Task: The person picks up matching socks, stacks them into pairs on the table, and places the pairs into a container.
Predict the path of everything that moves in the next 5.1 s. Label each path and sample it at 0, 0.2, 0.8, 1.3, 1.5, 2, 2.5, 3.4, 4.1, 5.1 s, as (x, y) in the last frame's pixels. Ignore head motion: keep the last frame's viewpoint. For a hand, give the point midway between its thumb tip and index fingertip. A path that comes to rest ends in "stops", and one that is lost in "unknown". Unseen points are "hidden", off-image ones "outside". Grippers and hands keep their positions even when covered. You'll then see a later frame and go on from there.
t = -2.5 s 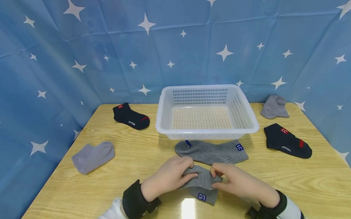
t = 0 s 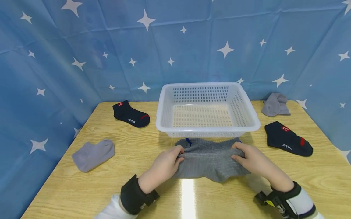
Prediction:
gray ribbed sock with blue logo: (211, 165) (210, 165) (211, 170) (211, 171) (211, 171) (209, 172) (209, 172) (208, 173) (205, 162) (211, 169)
left hand: (184, 156) (181, 152) (182, 164) (182, 167) (181, 170) (183, 171) (182, 176) (180, 176) (181, 162) (182, 157)
right hand: (229, 154) (230, 151) (232, 158) (233, 160) (233, 160) (223, 171) (222, 176) (224, 180) (218, 169) (220, 169)

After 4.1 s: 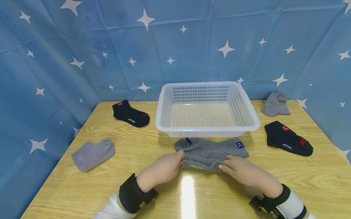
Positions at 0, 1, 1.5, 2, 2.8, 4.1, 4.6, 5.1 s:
gray ribbed sock with blue logo: (205, 162) (211, 169) (213, 171) (211, 168) (212, 173) (212, 173) (213, 173) (210, 169)
left hand: (181, 161) (182, 156) (182, 157) (182, 159) (182, 167) (180, 169) (181, 166) (202, 169)
right hand: (218, 169) (220, 169) (222, 164) (225, 164) (224, 168) (234, 173) (229, 165) (222, 156)

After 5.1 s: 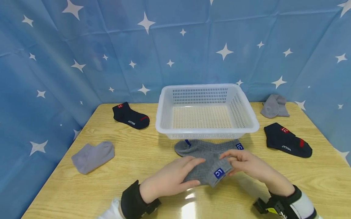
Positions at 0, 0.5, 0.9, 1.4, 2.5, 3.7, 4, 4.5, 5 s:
gray ribbed sock with blue logo: (210, 170) (205, 169) (205, 169) (206, 171) (209, 167) (210, 167) (210, 168) (209, 158) (208, 162)
left hand: (202, 170) (209, 187) (206, 185) (204, 181) (186, 182) (183, 168) (181, 161) (178, 151) (181, 150)
right hand: (222, 158) (214, 171) (212, 174) (211, 172) (224, 164) (225, 169) (224, 169) (226, 162) (230, 164)

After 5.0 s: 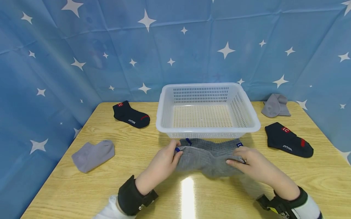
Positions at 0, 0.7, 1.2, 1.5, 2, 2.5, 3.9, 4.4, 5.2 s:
gray ribbed sock with blue logo: (208, 161) (213, 178) (212, 180) (212, 181) (212, 182) (213, 165) (212, 156) stops
left hand: (181, 149) (181, 159) (180, 167) (180, 171) (179, 171) (183, 158) (184, 145) (178, 149) (180, 149)
right hand: (231, 164) (230, 164) (233, 164) (237, 166) (240, 173) (238, 153) (240, 147) (241, 151) (235, 149)

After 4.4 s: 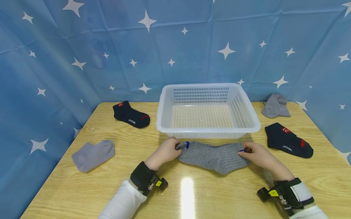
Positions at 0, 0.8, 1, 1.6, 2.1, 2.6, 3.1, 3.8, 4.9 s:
gray ribbed sock with blue logo: (213, 158) (212, 158) (212, 158) (212, 158) (212, 158) (212, 158) (212, 159) (215, 156) (209, 115)
left hand: (179, 150) (180, 149) (179, 149) (181, 147) (178, 148) (179, 150) (180, 154) (182, 147) (180, 110)
right hand: (241, 151) (236, 149) (236, 150) (239, 156) (238, 146) (238, 154) (237, 158) (237, 143) (230, 104)

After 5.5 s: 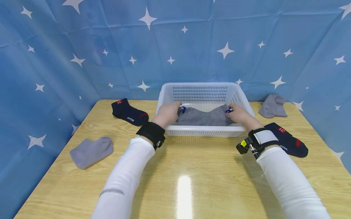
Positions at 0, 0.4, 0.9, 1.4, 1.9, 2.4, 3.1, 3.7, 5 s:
left hand: (179, 108) (179, 110) (180, 115) (178, 118) (180, 120) (184, 106) (183, 121) (175, 140) (173, 166)
right hand: (225, 110) (223, 112) (221, 111) (221, 113) (223, 112) (229, 104) (232, 120) (235, 137) (228, 164)

